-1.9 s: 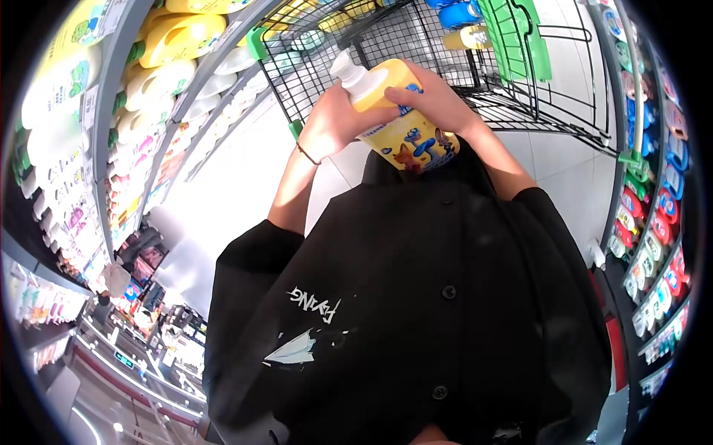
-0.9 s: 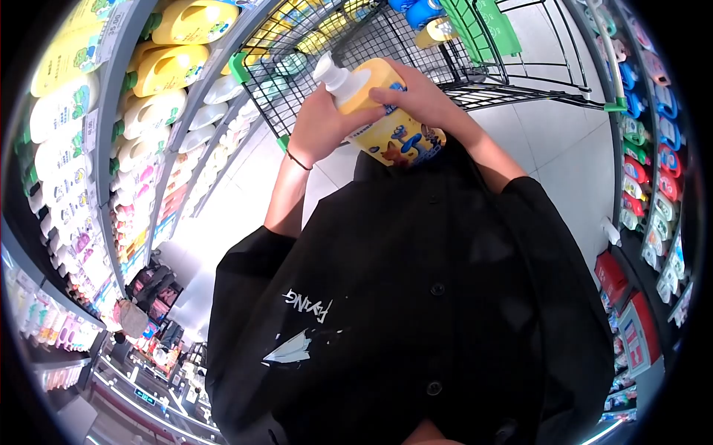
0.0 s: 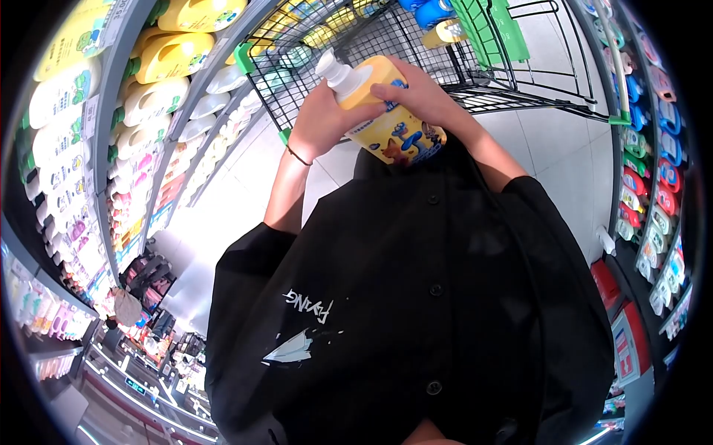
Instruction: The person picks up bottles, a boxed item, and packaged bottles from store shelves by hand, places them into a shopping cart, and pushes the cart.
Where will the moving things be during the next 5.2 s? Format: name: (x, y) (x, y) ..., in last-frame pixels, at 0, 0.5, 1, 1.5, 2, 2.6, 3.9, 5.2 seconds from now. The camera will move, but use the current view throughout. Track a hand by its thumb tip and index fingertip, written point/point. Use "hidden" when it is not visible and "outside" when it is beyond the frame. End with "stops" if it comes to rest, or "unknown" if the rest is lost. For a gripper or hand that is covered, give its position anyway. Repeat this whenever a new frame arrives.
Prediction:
yellow cartoon pump bottle: (387, 112) (388, 113) (393, 110) (352, 63) (416, 65) (437, 69) (459, 59) (464, 56)
left hand: (381, 110)/(363, 89) (382, 107)/(362, 90) (385, 96)/(368, 85) (317, 51)/(313, 43) (417, 84)/(398, 51) (445, 77)/(444, 56) (465, 65)/(461, 44) (440, 43)/(437, 53)
right hand: (370, 90)/(373, 78) (386, 63)/(370, 75) (402, 50)/(381, 76) (449, 76)/(432, 90) (471, 98)/(477, 99) (474, 115)/(468, 109) (482, 123)/(467, 108) (483, 123)/(464, 107)

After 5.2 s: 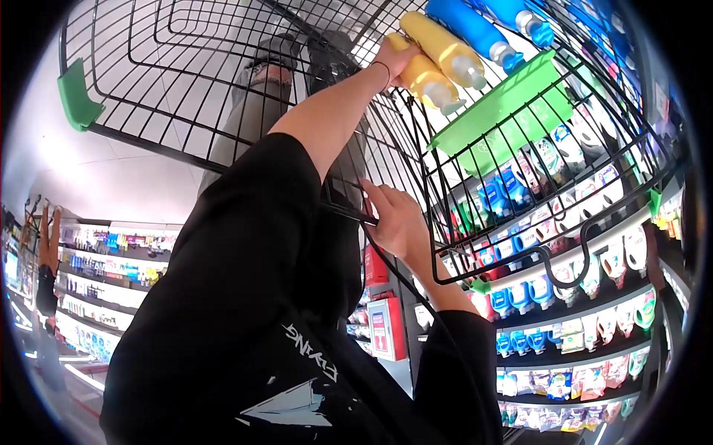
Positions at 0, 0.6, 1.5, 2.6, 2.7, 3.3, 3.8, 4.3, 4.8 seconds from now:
yellow cartoon pump bottle: (421, 76) (423, 75) (313, 55) stops
wire shopping cart with green trim: (356, 89) (356, 89) (356, 89) (401, 119) (388, 124) (295, 81) (254, 50) (258, 36) (263, 17)
left hand: (421, 46)/(399, 41) (398, 20)/(386, 14) (283, 28)/(289, 14) (175, 180)/(179, 155) (175, 190)/(176, 170) (143, 195)/(139, 180) (125, 183)/(126, 166) (112, 180)/(113, 165) (108, 175)/(106, 168)
right hand: (366, 216)/(364, 183) (370, 217)/(362, 183) (366, 214)/(367, 182) (353, 229)/(356, 216) (348, 231)/(350, 218) (299, 233)/(298, 215) (266, 238)/(264, 217) (237, 242)/(237, 215) unknown

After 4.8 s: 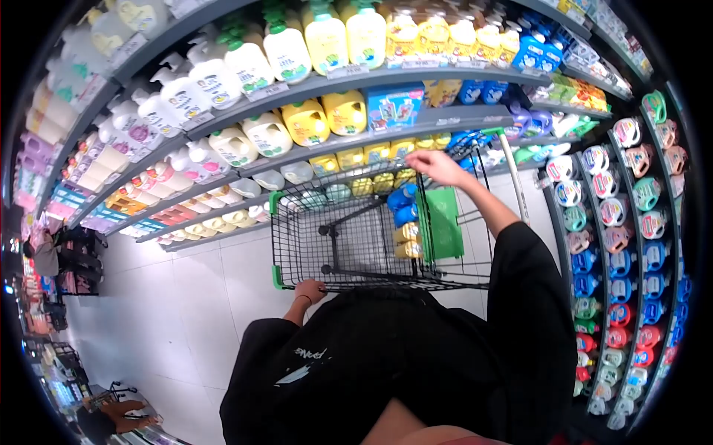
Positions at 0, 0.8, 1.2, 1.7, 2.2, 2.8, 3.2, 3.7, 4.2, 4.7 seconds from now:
blue cartoon gift box: (393, 108) (389, 107) (391, 107) (402, 115) (416, 128) (462, 282) (481, 322) (469, 321) (483, 303) (465, 288)
left hand: (325, 293)/(322, 292) (315, 289)/(314, 290) (315, 289)/(314, 290) (316, 290)/(315, 290) (337, 284)/(328, 266) (427, 247)/(444, 246) (465, 286)/(481, 290) (441, 301)/(455, 297) (459, 269)/(476, 275) (422, 255)/(442, 261)
right hand: (413, 167)/(409, 164) (395, 111)/(395, 85) (397, 109)/(396, 87) (403, 120)/(393, 98) (432, 137)/(429, 108) (512, 281)/(512, 278) (532, 317)/(517, 315) (523, 307)/(509, 312) (537, 294)/(524, 306) (523, 265)/(504, 276)

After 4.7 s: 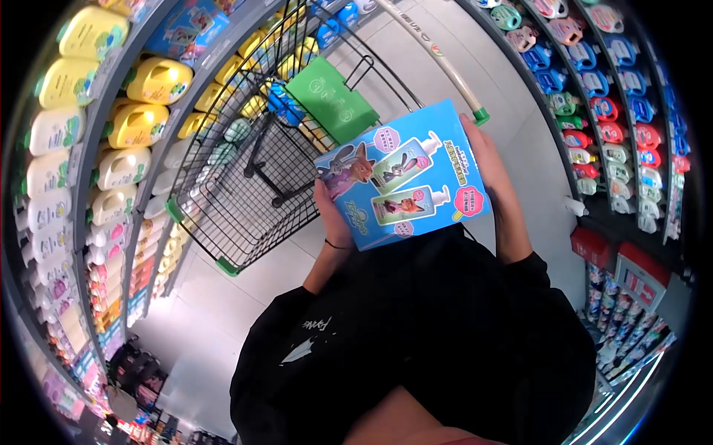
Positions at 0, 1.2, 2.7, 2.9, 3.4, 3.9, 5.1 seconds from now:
wire shopping cart with green trim: (284, 139) (284, 139) (293, 144) (292, 143) (292, 139) (295, 128) (293, 125)
blue cartoon gift box: (402, 175) (400, 113) (370, 112) (365, 117) (373, 111) (383, 102) (385, 96)
left hand: (317, 176)/(350, 162) (294, 109)/(289, 116) (339, 146)/(336, 141) (339, 148)/(337, 141) (342, 146)/(339, 142) (343, 142)/(341, 139) (222, 29)/(218, 18)
right hand: (464, 116)/(446, 137) (478, 87)/(450, 63) (373, 105)/(394, 85) (374, 106)/(374, 76) (378, 104)/(374, 73) (384, 100)/(390, 65) (387, 98)/(388, 64)

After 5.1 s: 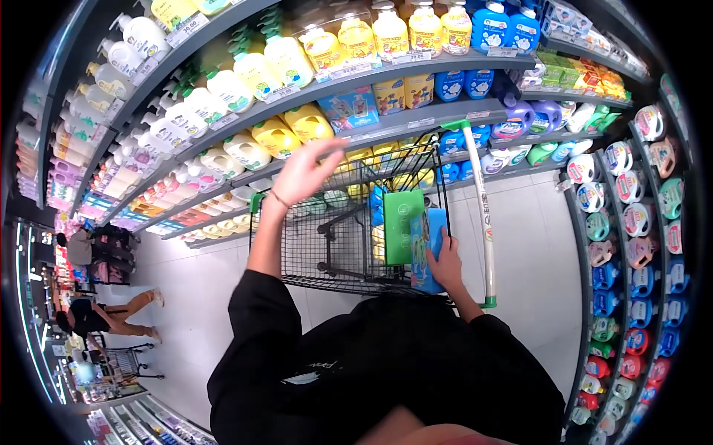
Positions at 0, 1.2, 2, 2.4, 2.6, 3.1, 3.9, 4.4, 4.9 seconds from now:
clear twin pack of yellow duck bottles: (339, 44) (334, 41) (344, 29) (392, 155) (449, 274) (445, 259) (464, 293) (485, 329) (486, 343)
left hand: (342, 156)/(347, 145) (345, 41)/(338, 11) (341, 37)/outside (349, 169)/(365, 50) (418, 272)/(453, 191) (455, 210)/(452, 220) (427, 259)/(452, 268) (441, 333)/(457, 277) (445, 331)/(463, 286)
right hand: (429, 252)/(446, 228) (428, 248)/(448, 229) (441, 244)/(462, 230) (449, 239)/(457, 225) (422, 245)/(413, 229) (429, 261)/(414, 247) (539, 270)/(521, 237) (518, 279)/(498, 249) (505, 290)/(485, 261)

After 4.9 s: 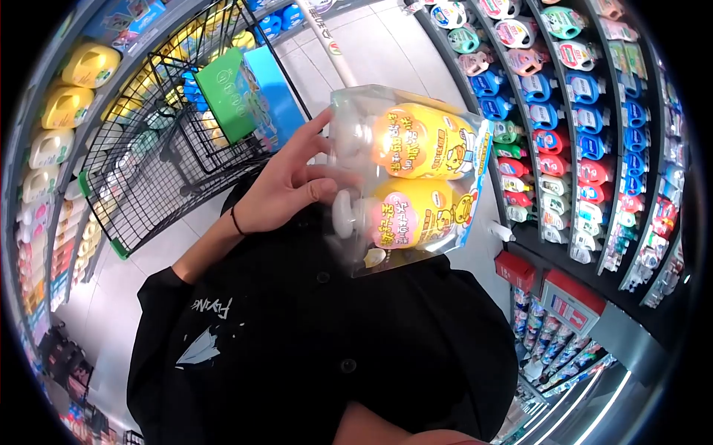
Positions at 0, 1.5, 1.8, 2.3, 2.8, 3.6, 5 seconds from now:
clear twin pack of yellow duck bottles: (408, 178) (326, 194) (398, 211) (468, 249) (476, 230) (499, 87) (487, 4)
left hand: (335, 188)/(329, 114) (258, 274)/(285, 158) (332, 270)/(352, 169) (438, 207)/(461, 216) (460, 186)/(467, 188) (467, 47)/(480, 55) outside
right hand: (395, 97)/(345, 70) (372, 165)/(334, 145) (433, 205)/(397, 181) (487, 240)/(469, 218) (501, 220)/(487, 196) (527, 85)/(506, 70) outside

